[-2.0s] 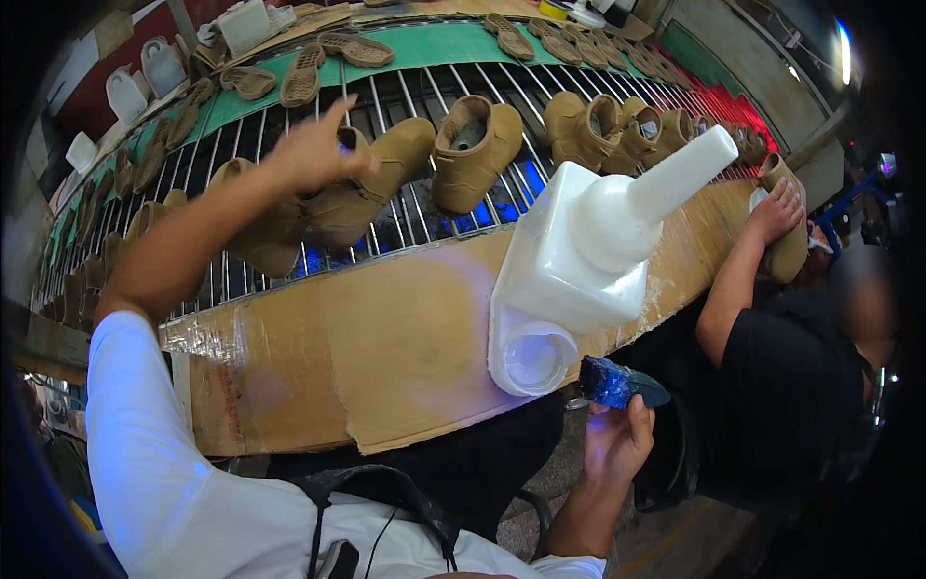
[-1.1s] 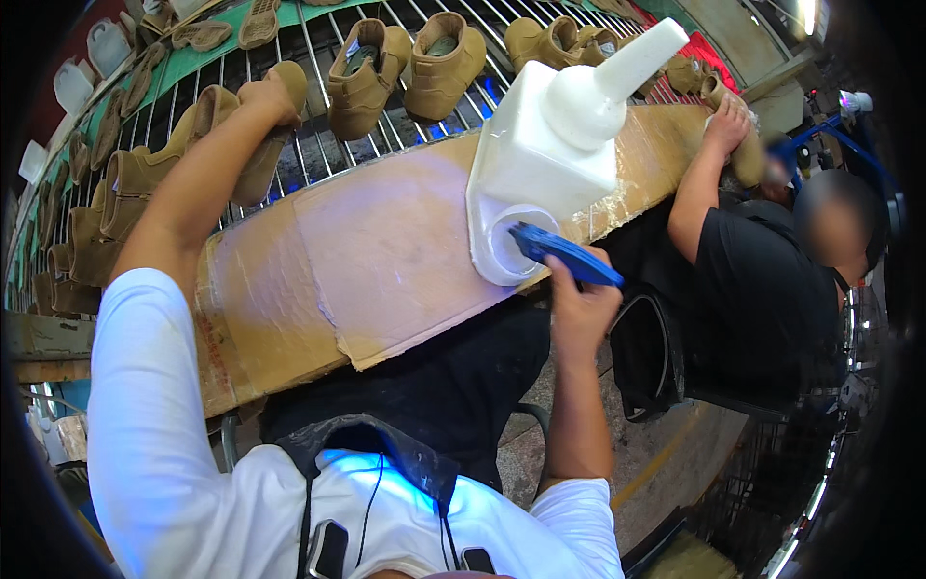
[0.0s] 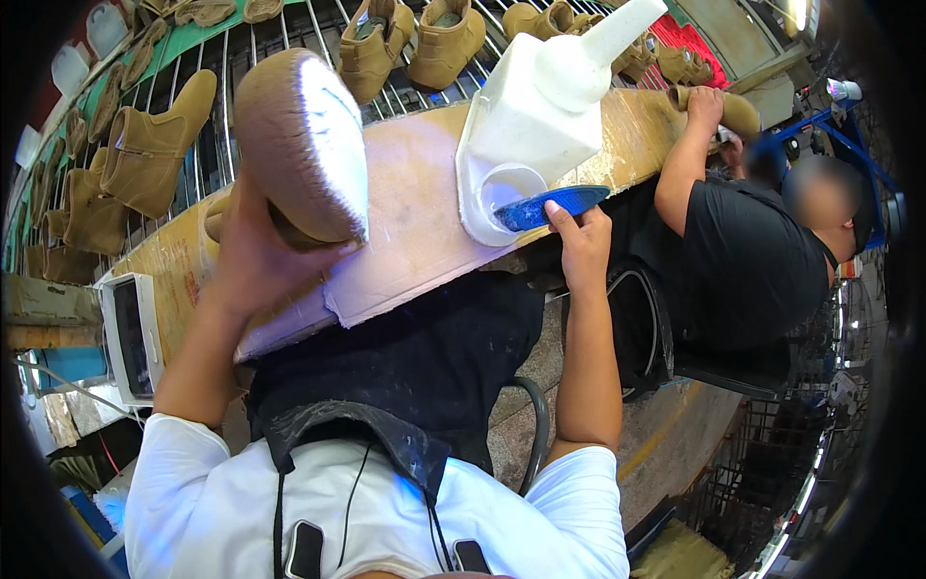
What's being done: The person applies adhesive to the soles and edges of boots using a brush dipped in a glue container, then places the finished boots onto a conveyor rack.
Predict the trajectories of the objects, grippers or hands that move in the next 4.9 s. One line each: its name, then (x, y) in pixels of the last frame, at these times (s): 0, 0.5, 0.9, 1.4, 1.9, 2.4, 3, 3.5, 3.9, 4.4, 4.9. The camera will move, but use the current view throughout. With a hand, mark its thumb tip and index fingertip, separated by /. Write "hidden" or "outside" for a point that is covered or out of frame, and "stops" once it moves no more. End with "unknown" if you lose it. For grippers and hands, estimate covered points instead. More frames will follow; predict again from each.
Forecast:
blue glue brush: (550, 207) (499, 250) (414, 205) (413, 269) (414, 298) (450, 341) (458, 330) (450, 394) (499, 338) (577, 337) (603, 252)
tan suede ankle boot: (301, 152) (314, 324) (318, 336) (323, 340) (326, 341) (328, 339) (333, 336) (346, 319) (352, 318) (394, 284) (383, 185)
left hand: (344, 247)/(293, 155) (313, 302)/(310, 251) (317, 327)/(317, 296) (311, 325)/(319, 304) (313, 322)/(321, 301) (318, 324)/(323, 297) (316, 319)/(343, 280) (326, 300)/(342, 243) (329, 297)/(350, 239) (350, 290)/(368, 196) (329, 242)/(348, 141)
right hand: (551, 205)/(550, 210) (514, 240)/(506, 237) (421, 200)/(419, 210) (414, 272)/(414, 261) (411, 306)/(413, 297) (444, 360)/(442, 335) (461, 363)/(474, 331) (457, 402)/(482, 381) (524, 363)/(507, 320) (605, 398)/(590, 329) (607, 275)/(609, 242)

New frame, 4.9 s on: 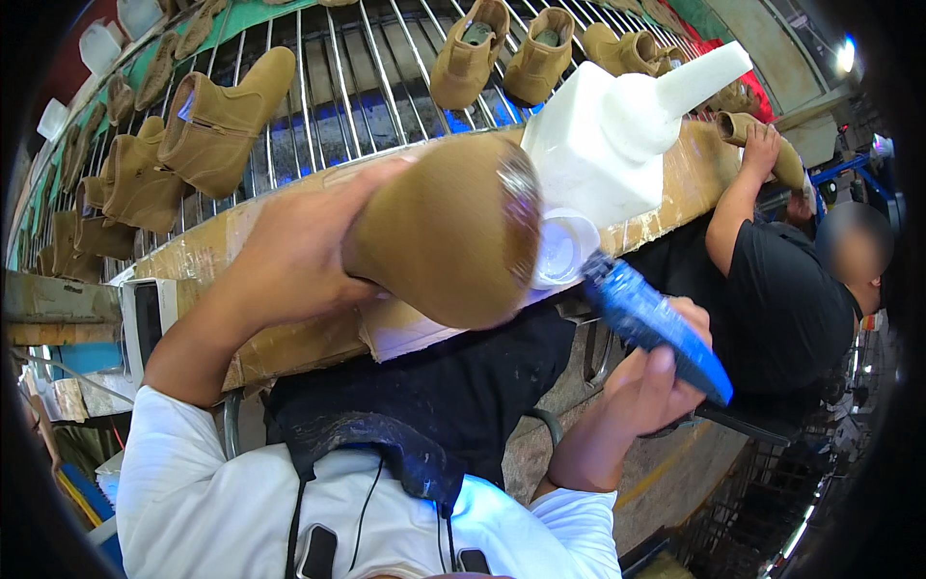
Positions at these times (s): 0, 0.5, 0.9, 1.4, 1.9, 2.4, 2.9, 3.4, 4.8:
blue glue brush: (655, 327) (573, 267) (560, 270) (572, 275) (561, 373) (535, 431) (544, 413) (619, 291) (556, 438)
tan suede ankle boot: (441, 234) (364, 287) (388, 326) (397, 328) (399, 322) (395, 337) (383, 338) (365, 336) (361, 342)
left hand: (373, 277)/(402, 175) (339, 338)/(339, 218) (370, 390)/(379, 267) (369, 404)/(385, 268) (388, 397)/(398, 240) (380, 378)/(394, 237) (381, 372)/(389, 244) (348, 338)/(362, 241) (325, 265)/(361, 246)
right hand: (657, 354)/(662, 316) (579, 271)/(584, 254) (587, 263)/(573, 256) (596, 288)/(595, 259) (572, 410)/(568, 360) (523, 443)/(543, 414) (523, 425)/(543, 388) (609, 294)/(618, 283) (545, 463)/(568, 422)

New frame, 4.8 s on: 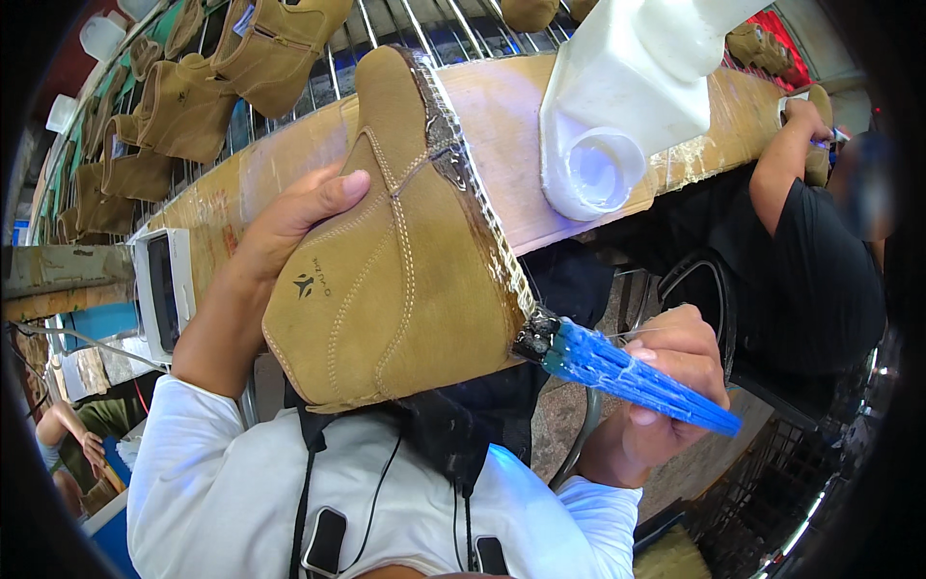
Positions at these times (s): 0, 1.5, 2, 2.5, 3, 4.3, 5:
blue glue brush: (628, 373) (702, 223) (700, 252) (680, 233) (678, 243) (598, 175) (643, 190)
tan suede ankle boot: (402, 253) (315, 185) outside outside stops
tan suede ankle boot: (278, 49) (278, 49) (278, 49) outside outside (341, 17) (341, 17)
tan suede ankle boot: (187, 109) (187, 109) (187, 109) (187, 109) (187, 109) (208, 9) (358, 96)
left hand: (363, 170)/(401, 161) (335, 114)/(384, 100) outside outside outside (239, 27)/outside (372, 219)/(351, 97)
right hand: (615, 404)/(641, 355) (718, 258)/(712, 225) (723, 272)/(708, 248) (704, 252)/(688, 225) (699, 266)/(689, 237) (591, 186)/(598, 165) (649, 180)/(641, 184)

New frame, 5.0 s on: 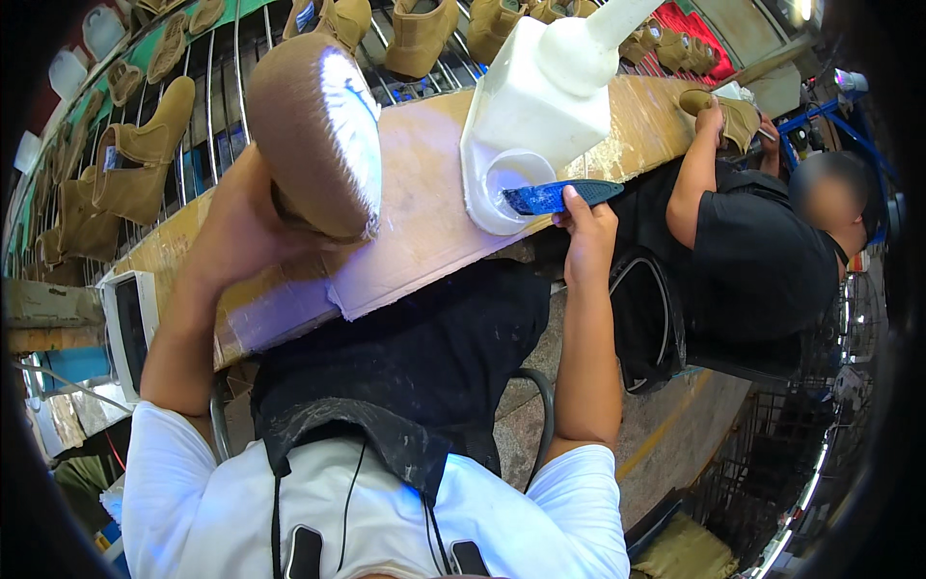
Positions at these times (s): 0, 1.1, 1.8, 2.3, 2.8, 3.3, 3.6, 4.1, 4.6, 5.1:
blue glue brush: (561, 197) (570, 218) (425, 228) (428, 270) (447, 341) (459, 342) (482, 311) (466, 369) (547, 337) (589, 302)
tan suede ankle boot: (314, 142) (327, 325) (334, 332) (339, 335) (339, 336) (346, 332) (355, 327) (370, 306) (392, 292) (426, 235)
left hand: (332, 245)/(309, 144) (319, 303)/(315, 261) (317, 312)/(325, 288) (319, 311)/(327, 289) (321, 309)/(328, 284) (329, 307)/(335, 264) (326, 297)/(340, 250) (334, 283)/(336, 215) (338, 277)/(354, 200) (341, 260)/(366, 157)
right hand: (565, 187)/(559, 192) (576, 211)/(571, 210) (432, 221)/(429, 223) (434, 274)/(430, 266) (447, 360)/(446, 336) (453, 364)/(457, 330) (489, 350)/(485, 311) (472, 400)/(491, 364) (597, 359)/(550, 327) (583, 370)/(613, 286)

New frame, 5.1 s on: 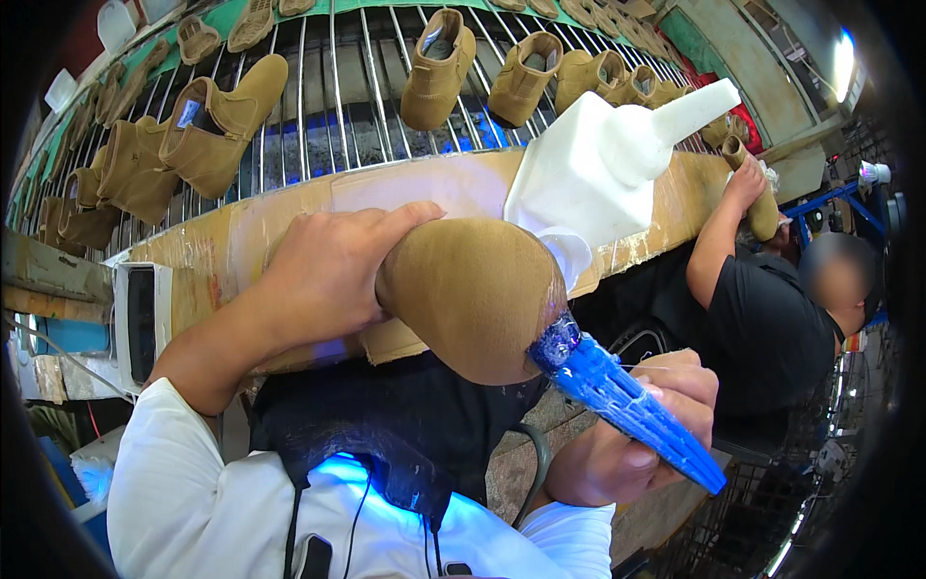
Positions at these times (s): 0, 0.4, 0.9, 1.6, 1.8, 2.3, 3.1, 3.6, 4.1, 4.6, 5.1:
blue glue brush: (628, 401) (646, 329) (650, 291) (668, 312) (604, 297) (563, 299) (573, 349) (549, 410) (557, 408) (612, 317) (576, 304)
tan suede ankle boot: (470, 298) (424, 228) (445, 240) (414, 202) (352, 192) (390, 330) (405, 332) (414, 318) (394, 326) (380, 323) (372, 312)
left hand: (388, 309)/(432, 217) (378, 286)/(392, 182) (384, 289)/(405, 168) (362, 277)/(374, 168) (344, 289)/(343, 190) (377, 377)/(389, 280) (384, 399)/(401, 276) (396, 369)/(413, 252) (388, 339)/(406, 257) (369, 299)/(383, 252) (365, 270)/(372, 245)
right hand: (617, 454)/(647, 389) (645, 348)/(650, 323) (651, 345)/(673, 276) (658, 319)/(668, 299) (598, 301)/(609, 284) (584, 293)/(574, 289) (590, 375)/(580, 337) (552, 448)/(555, 402) (550, 432)/(558, 395) (601, 323)/(610, 308) (575, 307)/(577, 301)

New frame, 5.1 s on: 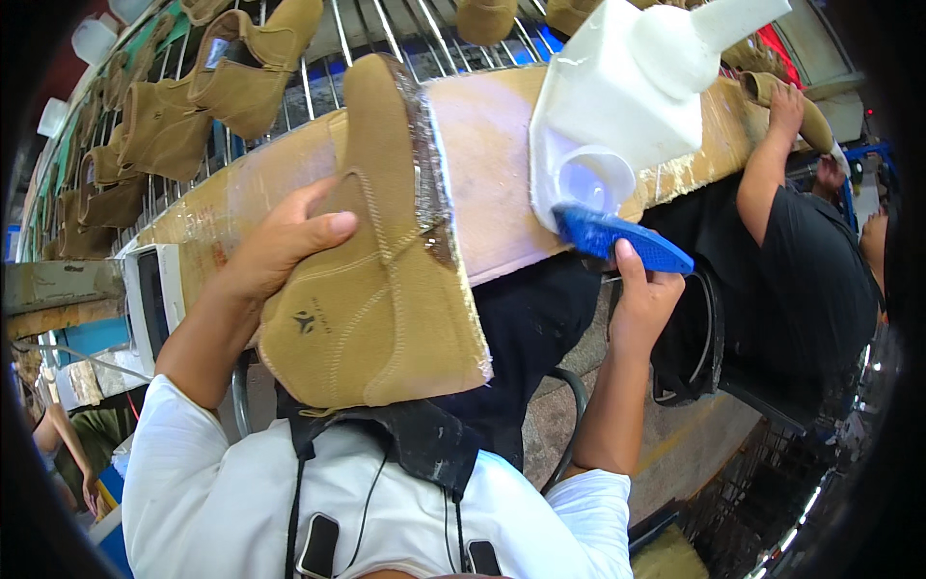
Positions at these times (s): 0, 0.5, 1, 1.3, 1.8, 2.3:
blue glue brush: (622, 239) (586, 318) (616, 402) (632, 402) (634, 382) (557, 217)
tan suede ankle boot: (379, 261) (383, 263) (385, 282) (370, 282) (336, 289) (363, 317)
left hand: (358, 213)/(378, 182) (358, 208)/(387, 189) (336, 173)/(390, 178) (326, 193)/(395, 201) (379, 209)/(460, 222) (347, 235)/(418, 254)
right hand: (620, 243)/(623, 236) (595, 343)/(589, 302) (601, 429)/(634, 385) (615, 431)/(657, 391) (630, 401)/(660, 362) (557, 236)/(553, 197)

